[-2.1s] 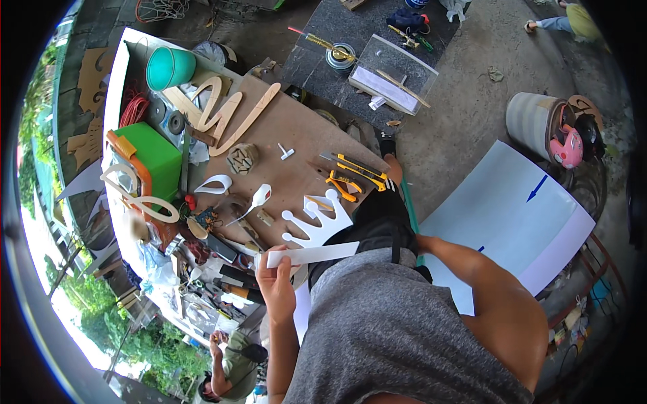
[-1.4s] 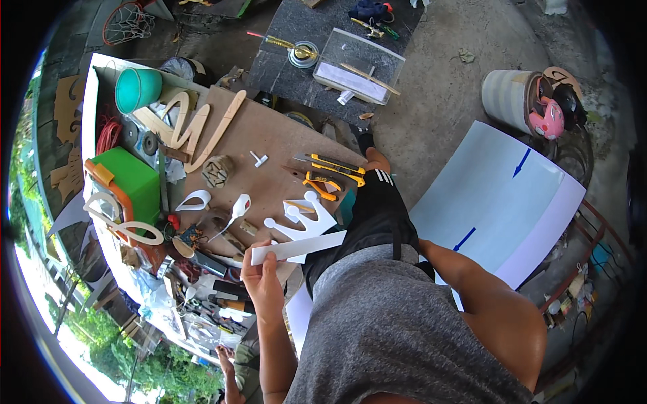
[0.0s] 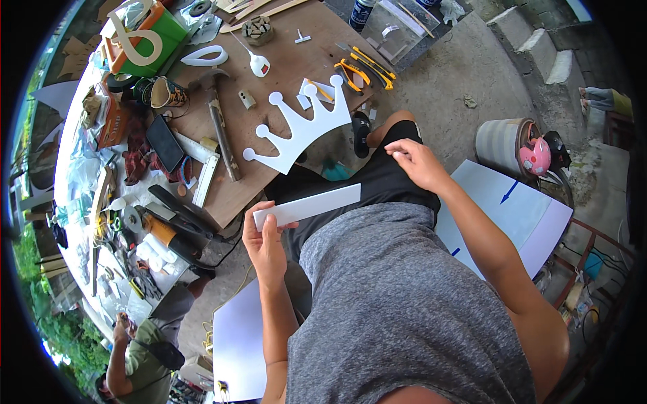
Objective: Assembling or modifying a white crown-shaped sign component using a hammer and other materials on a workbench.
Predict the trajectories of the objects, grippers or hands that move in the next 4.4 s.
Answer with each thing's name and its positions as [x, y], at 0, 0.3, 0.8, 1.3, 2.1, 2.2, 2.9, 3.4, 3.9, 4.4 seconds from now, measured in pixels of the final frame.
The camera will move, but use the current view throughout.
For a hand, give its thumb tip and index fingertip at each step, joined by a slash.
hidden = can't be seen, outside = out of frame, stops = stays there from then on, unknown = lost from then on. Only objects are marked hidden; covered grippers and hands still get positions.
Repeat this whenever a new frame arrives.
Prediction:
long white strip: [307, 207] [312, 210] [323, 176] [304, 147] [292, 156] [293, 155] [299, 144] [296, 154] [300, 166] [296, 161]
left hand: [269, 214]/[272, 203] [261, 218]/[272, 205] [259, 196]/[279, 175] [285, 178]/[283, 173] [270, 166]/[267, 156] [272, 167]/[267, 158] [283, 173]/[283, 171] [290, 189]/[291, 182] [310, 198]/[306, 187] [328, 182]/[294, 175]
right hand: [396, 152]/[389, 149] [354, 188]/[349, 179] [345, 186]/[341, 174] [329, 154]/[319, 144] [310, 162]/[294, 154] [310, 162]/[295, 153] [316, 149]/[310, 137] [294, 162]/[294, 158] [292, 146]/[295, 142] [289, 150]/[295, 143]

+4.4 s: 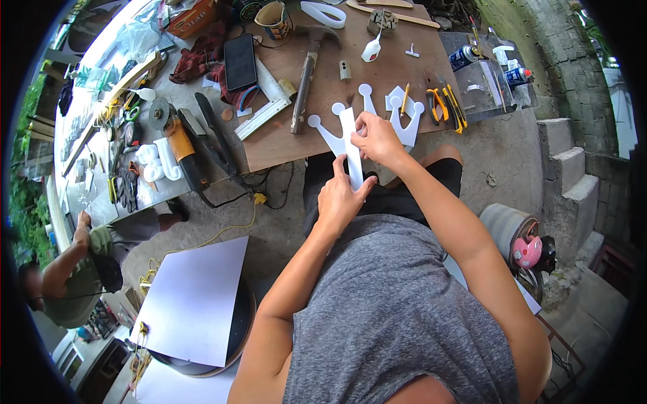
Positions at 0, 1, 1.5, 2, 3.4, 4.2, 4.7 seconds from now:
long white strip: [352, 148] [342, 160] [384, 136] [382, 145] [359, 175] [360, 178] [358, 183]
left hand: [371, 181]/[341, 160] [318, 172]/[324, 144] [300, 133]/[281, 114] [285, 132]/[270, 114] [349, 185]/[343, 182] [337, 197]/[334, 189] [352, 199]/[351, 174]
right hand: [352, 136]/[359, 132] [364, 166]/[350, 150] [400, 157]/[394, 149] [401, 164]/[394, 157] [389, 178]/[381, 149] [392, 154]/[383, 148] [378, 158]/[365, 151]

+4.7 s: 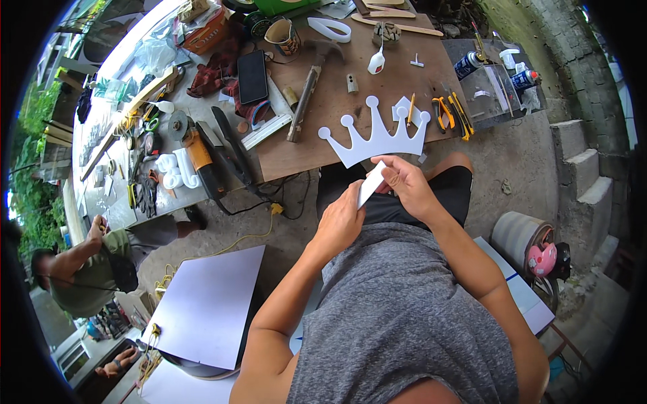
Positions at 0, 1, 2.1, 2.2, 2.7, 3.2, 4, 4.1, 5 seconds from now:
long white strip: [366, 192] [381, 178] [385, 182] [385, 181] [386, 184] [386, 183] [387, 180] [388, 179] [378, 170]
left hand: [361, 207]/[360, 183] [382, 208]/[366, 190] [385, 202]/[370, 188] [383, 203]/[366, 189] [384, 208]/[366, 197] [382, 209]/[368, 194] [380, 208]/[367, 187] [378, 207]/[364, 185] [357, 194]/[347, 168]
right hand: [384, 167]/[372, 161] [378, 170]/[370, 159] [413, 145]/[387, 155] [412, 143]/[386, 153] [412, 144]/[388, 155] [409, 146]/[388, 157] [411, 146]/[389, 156] [415, 143]/[392, 151] [427, 145]/[405, 150]

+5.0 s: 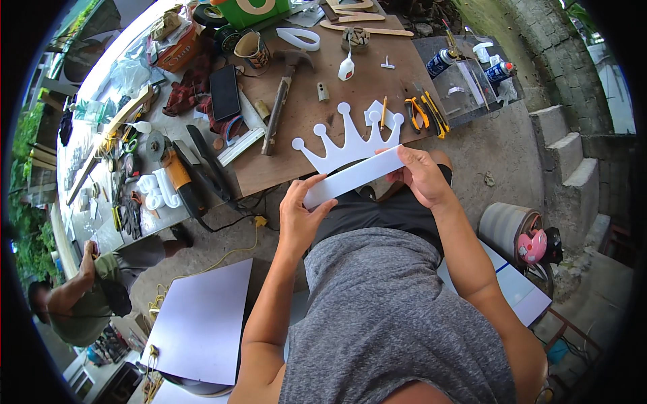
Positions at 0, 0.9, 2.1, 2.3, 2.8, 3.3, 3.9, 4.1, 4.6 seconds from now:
long white strip: [354, 177] [345, 182] [333, 186] [331, 187] [301, 177] [254, 151] [263, 138] stops
yellow pencil: [383, 112] [383, 112] [383, 112] [383, 112] [383, 112] [383, 112] [383, 110] [381, 106] [385, 92]
left hand: [335, 202]/[322, 177] [296, 186]/[305, 180] [294, 189]/[299, 174] [294, 188]/[299, 174] [273, 187]/[275, 184] [247, 169]/[236, 159] [249, 157]/[230, 161] [252, 163]/[228, 166] [309, 173]/[295, 151]
right hand: [401, 148]/[380, 154] [394, 164]/[378, 169] [381, 174]/[369, 182] [378, 178]/[365, 186] [369, 166]/[358, 168] [388, 151]/[390, 137] [373, 124]/[381, 107] [379, 119]/[386, 103] [383, 107]/[390, 95]

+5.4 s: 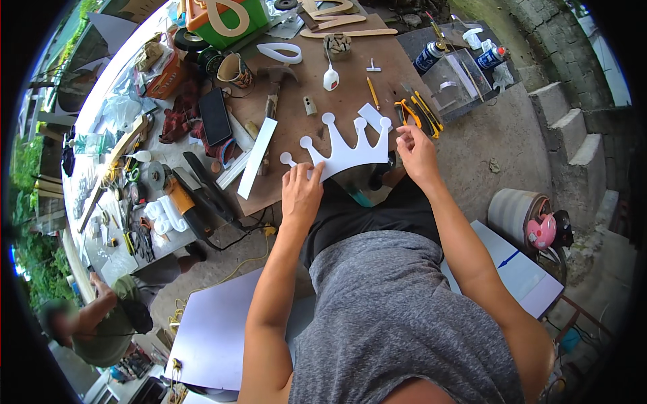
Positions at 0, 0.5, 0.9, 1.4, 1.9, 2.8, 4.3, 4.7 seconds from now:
white crown cutout: [341, 156] [329, 125] [330, 134] [335, 146] stops
left hand: [319, 186]/[322, 164] [290, 154]/[293, 138] [301, 161]/[303, 144] [314, 173]/[314, 155] [318, 173]/[317, 158] [350, 154]/[344, 135] [350, 157]/[346, 136] [345, 160]/[341, 141]
right hand: [398, 140]/[399, 131] [360, 151]/[362, 144] [357, 150]/[362, 149] [396, 164]/[402, 162] [387, 153]/[390, 144] [382, 135]/[386, 116] [376, 110]/[381, 107] [365, 103]/[372, 87]

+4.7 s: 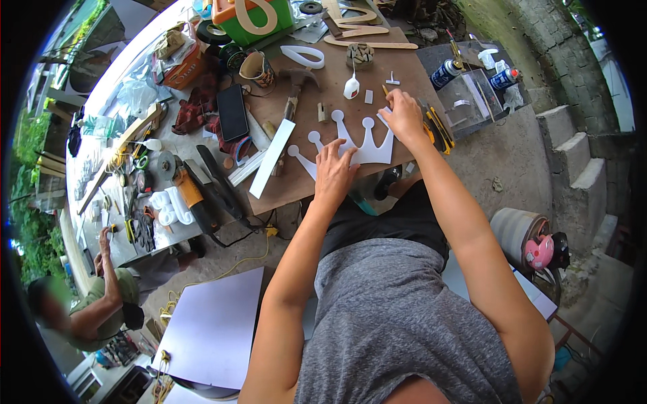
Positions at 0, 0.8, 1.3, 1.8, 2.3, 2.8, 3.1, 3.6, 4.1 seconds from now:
left hand: [357, 167]/[355, 149] [357, 167]/[358, 155] [345, 171]/[348, 158] [335, 175]/[340, 162] [333, 174]/[339, 163] [329, 175]/[335, 165] [327, 174]/[330, 161] [280, 166]/[261, 148] [263, 126]/[258, 117]
right hand: [380, 112]/[389, 98] [389, 114]/[391, 100] [397, 129]/[398, 118] [401, 132]/[401, 117] [391, 135]/[392, 122] [379, 160]/[378, 146] [379, 163]/[379, 146] [384, 163]/[381, 149] [389, 160]/[387, 149]

